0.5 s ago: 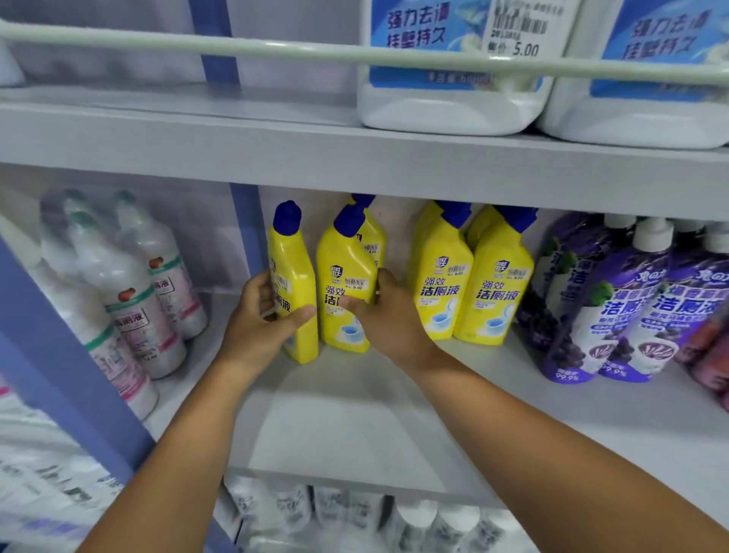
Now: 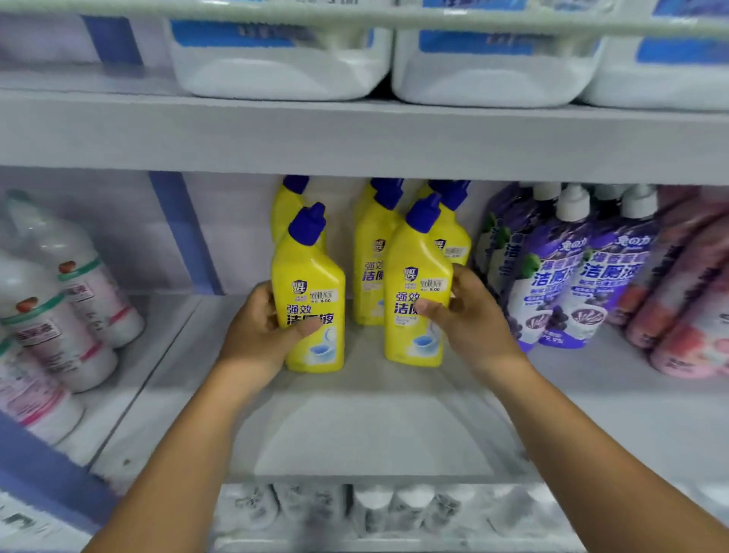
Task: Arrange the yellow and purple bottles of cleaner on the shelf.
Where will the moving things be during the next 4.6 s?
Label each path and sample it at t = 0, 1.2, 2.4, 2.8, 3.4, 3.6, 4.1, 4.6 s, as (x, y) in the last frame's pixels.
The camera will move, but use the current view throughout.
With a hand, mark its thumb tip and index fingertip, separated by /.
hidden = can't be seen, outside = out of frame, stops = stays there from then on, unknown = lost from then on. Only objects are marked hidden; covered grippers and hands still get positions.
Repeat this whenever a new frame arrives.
yellow cleaner bottle with blue cap: (309, 294) (380, 240) stops
yellow cleaner bottle with blue cap: (417, 287) (448, 276) (448, 275) (444, 276) stops
yellow cleaner bottle with blue cap: (289, 219) (302, 246) (387, 296) stops
purple cleaner bottle with white cap: (544, 274) (544, 274) (544, 274) (544, 274) (544, 274) (544, 274) (544, 274) (530, 269)
left hand: (323, 326)/(299, 296) (313, 248)/(289, 246) (358, 290)/(345, 282) (341, 228)/(376, 244) (350, 239)/(364, 256) (334, 252)/(370, 252) (517, 331)/(503, 320) (514, 307)/(493, 271)
right hand: (415, 306)/(425, 280) (457, 292)/(466, 264) (477, 268)/(466, 262) (476, 226)/(444, 238) (474, 231)/(440, 243) (476, 237)/(448, 251) (572, 316)/(546, 313) (585, 313)/(602, 294)

